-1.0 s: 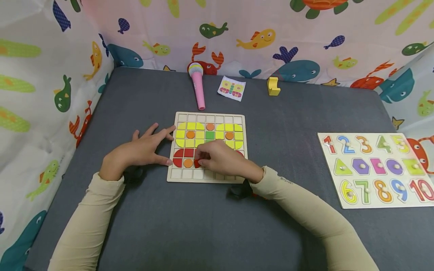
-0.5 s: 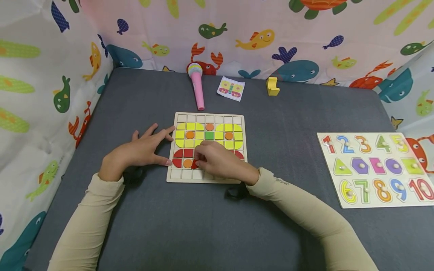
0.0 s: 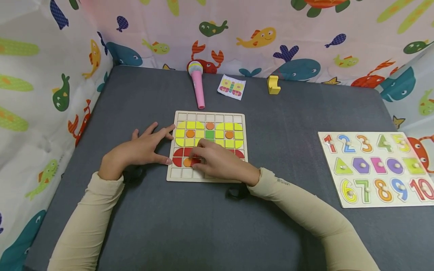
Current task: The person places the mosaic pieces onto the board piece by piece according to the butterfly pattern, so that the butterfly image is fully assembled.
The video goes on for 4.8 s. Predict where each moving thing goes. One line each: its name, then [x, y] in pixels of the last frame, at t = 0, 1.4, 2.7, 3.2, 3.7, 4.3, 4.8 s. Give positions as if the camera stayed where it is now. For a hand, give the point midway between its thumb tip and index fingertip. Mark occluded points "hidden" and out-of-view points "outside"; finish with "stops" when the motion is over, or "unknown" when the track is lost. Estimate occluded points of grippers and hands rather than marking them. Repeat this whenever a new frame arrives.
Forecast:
blue semicircle mosaic piece: hidden hidden [274, 179] [260, 166] [227, 161] [210, 161] [208, 159]
right hand: [194, 163] [228, 161] [276, 180] [261, 168] [231, 163] [212, 163] [210, 162]

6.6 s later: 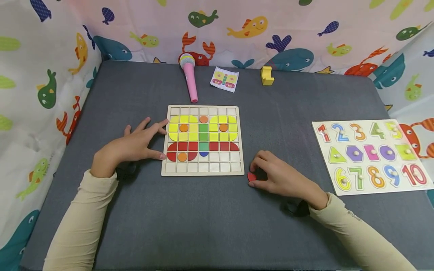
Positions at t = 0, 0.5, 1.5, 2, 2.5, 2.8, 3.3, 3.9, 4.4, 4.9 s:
red quarter-circle mosaic piece: [252, 178] [254, 162] [217, 151] [215, 156] stops
orange round mosaic piece: [262, 185] [262, 185] [262, 185] [262, 185] [262, 185] [262, 185] [262, 185] [263, 182] [265, 164] [241, 148]
right hand: [252, 179] [256, 164] [220, 151] [218, 155] [218, 155] [225, 156] [252, 164] [262, 185] [265, 162] [243, 147]

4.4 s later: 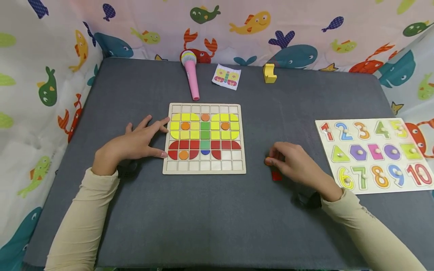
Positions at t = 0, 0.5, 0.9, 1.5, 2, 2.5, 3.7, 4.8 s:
orange round mosaic piece: [267, 163] [242, 147] [229, 151] [226, 155] stops
red quarter-circle mosaic piece: [276, 175] [276, 175] [276, 175] hidden hidden hidden [260, 158] hidden
right hand: [267, 161] [244, 146] [232, 150] [227, 154] [234, 159] [260, 165] [261, 158] unknown

